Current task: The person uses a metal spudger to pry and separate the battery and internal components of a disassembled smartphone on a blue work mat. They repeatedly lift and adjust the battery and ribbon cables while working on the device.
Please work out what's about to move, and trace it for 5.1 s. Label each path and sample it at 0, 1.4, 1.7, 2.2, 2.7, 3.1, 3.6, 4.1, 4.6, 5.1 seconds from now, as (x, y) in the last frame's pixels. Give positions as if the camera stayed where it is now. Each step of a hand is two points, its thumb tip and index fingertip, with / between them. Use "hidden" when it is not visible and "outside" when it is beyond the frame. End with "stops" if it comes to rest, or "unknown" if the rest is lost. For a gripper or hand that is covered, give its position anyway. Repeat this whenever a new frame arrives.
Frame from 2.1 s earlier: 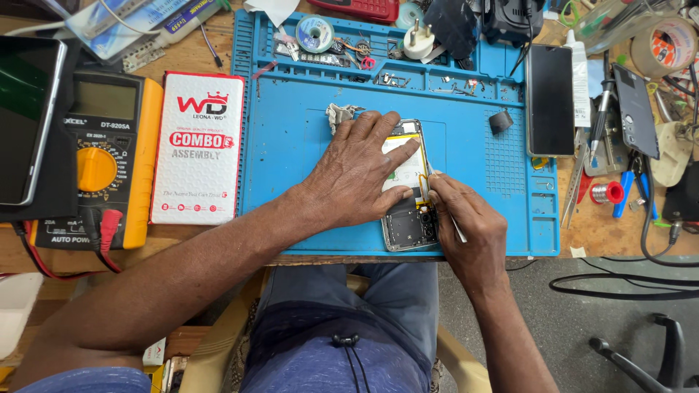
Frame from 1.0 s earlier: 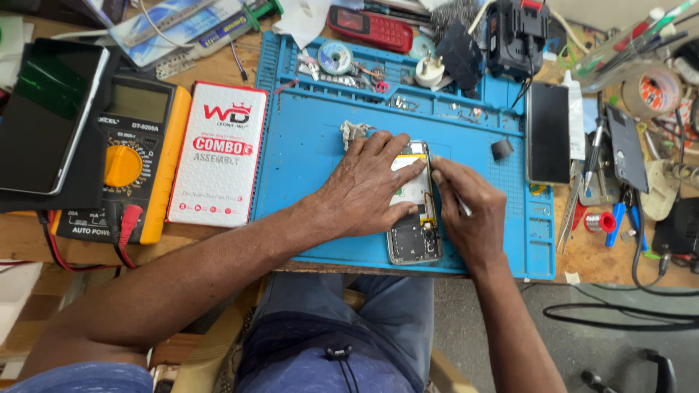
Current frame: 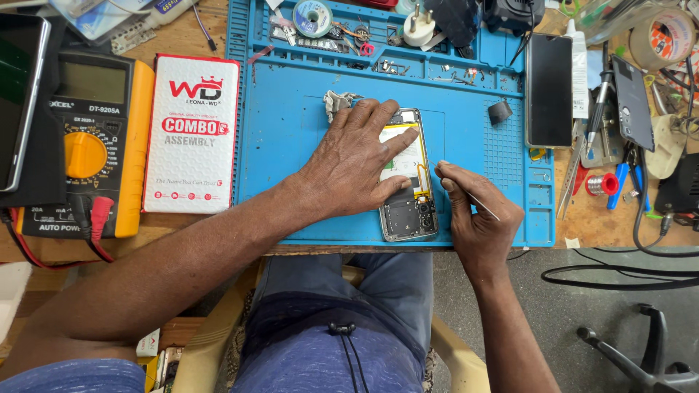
thin metal spudger: (466, 191) (485, 191) (489, 169) (454, 187) (446, 201) (439, 196) (436, 187) (437, 183) stops
right hand: (446, 180)/(444, 166) (459, 171)/(455, 158) (488, 176)/(488, 147) (456, 191)/(450, 176) (438, 199)/(437, 181) (431, 199)/(433, 179) stops

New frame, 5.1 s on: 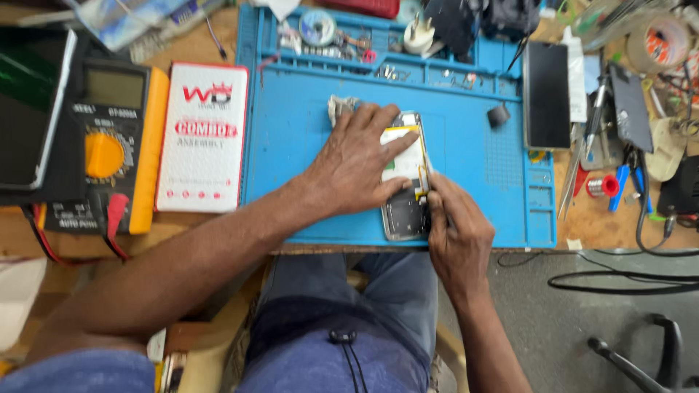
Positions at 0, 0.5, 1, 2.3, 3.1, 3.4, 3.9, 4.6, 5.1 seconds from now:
right hand: (432, 199)/(435, 180) (435, 198)/(437, 176) (437, 192)/(439, 172) (430, 182)/(434, 163) (433, 177)/(435, 158) (431, 173)/(434, 155) (431, 169)/(435, 150) (432, 164)/(433, 146) (433, 159)/(435, 140)

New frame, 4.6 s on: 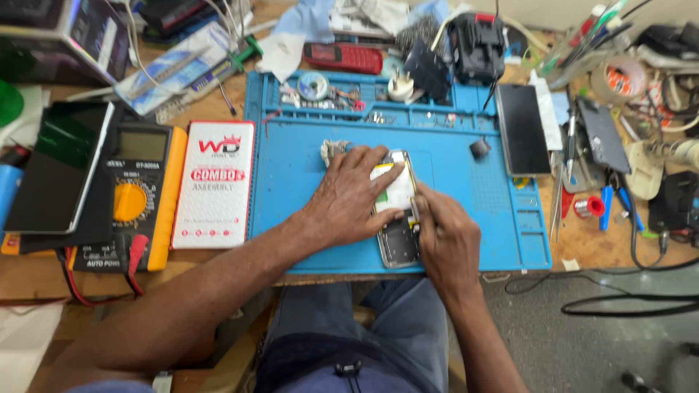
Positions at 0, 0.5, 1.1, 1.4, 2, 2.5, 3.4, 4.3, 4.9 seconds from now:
thin metal spudger: (417, 211) (417, 215) (416, 206) (414, 201) (412, 200) (412, 198) (415, 208) (491, 254) (480, 245)
left hand: (396, 218)/(397, 166) (396, 216)/(398, 163) (396, 218)/(397, 166) (396, 220)/(398, 167) (396, 219)/(398, 168) (397, 218)/(398, 165) (394, 220)/(396, 169) (434, 264)/(425, 253) (393, 203)/(393, 161)
right hand: (418, 197)/(418, 180) (419, 192)/(419, 175) (417, 187)/(416, 170) (416, 189)/(414, 174) (415, 190)/(414, 175) (415, 186)/(413, 171) (415, 184)/(413, 170) (485, 250)/(466, 242) (471, 233)/(466, 213)

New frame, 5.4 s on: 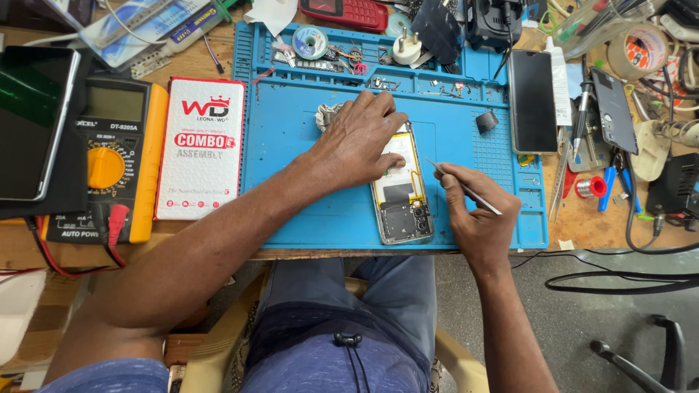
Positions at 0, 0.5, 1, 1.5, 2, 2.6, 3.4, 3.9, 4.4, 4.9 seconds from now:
thin metal spudger: (465, 189) (452, 188) (451, 189) (450, 188) stops
right hand: (445, 177)/(444, 164) (434, 176)/(432, 163) (433, 178)/(430, 166) (431, 178)/(430, 165) stops

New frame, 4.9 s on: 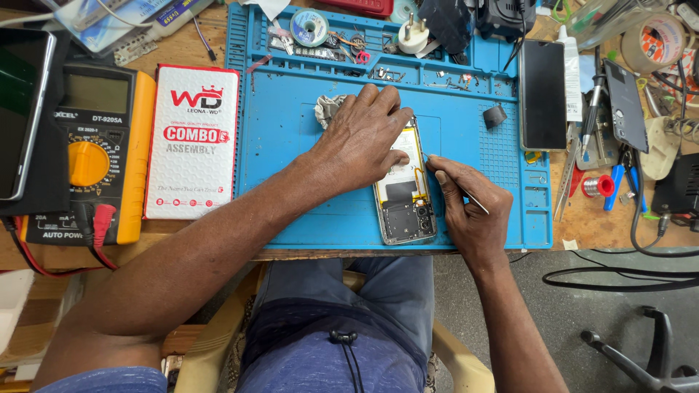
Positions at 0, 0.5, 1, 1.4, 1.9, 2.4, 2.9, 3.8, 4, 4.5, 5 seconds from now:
thin metal spudger: (457, 183) (455, 183) (455, 181) (454, 185) (451, 185) (456, 177) (452, 175) (452, 172) (450, 169) stops
right hand: (436, 172)/(433, 159) (436, 172)/(432, 159) (436, 170)/(433, 156) (436, 173)/(432, 159) (435, 170)/(431, 157) (435, 165)/(432, 150) (433, 162)/(431, 147) (434, 160)/(430, 145) (431, 158)/(428, 142) (433, 152)/(429, 140) (432, 152)/(429, 139)

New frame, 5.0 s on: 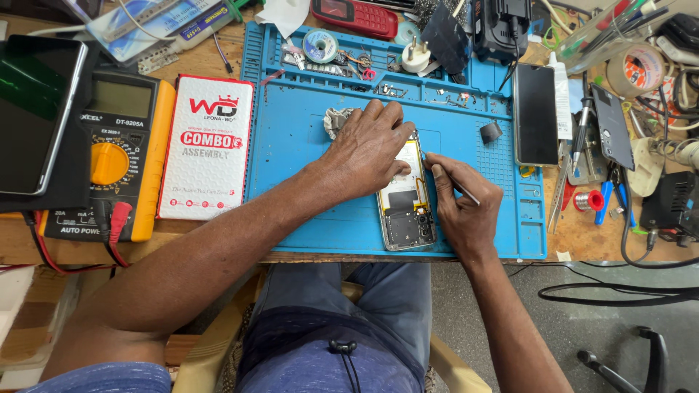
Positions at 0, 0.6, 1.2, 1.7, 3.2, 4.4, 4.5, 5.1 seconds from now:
thin metal spudger: (450, 178) (448, 179) (449, 177) (449, 173) (483, 171) (446, 174) (444, 173) (439, 174)
left hand: (406, 176)/(406, 136) (406, 175)/(405, 136) (406, 174)/(406, 137) (406, 176)/(405, 136) (411, 142)/(411, 143) (400, 169)/(397, 133) stops
right hand: (432, 165)/(430, 153) (433, 165)/(430, 154) (433, 165)/(430, 154) (433, 162)/(430, 150) (471, 159)/(464, 146) (430, 165)/(425, 150) stops

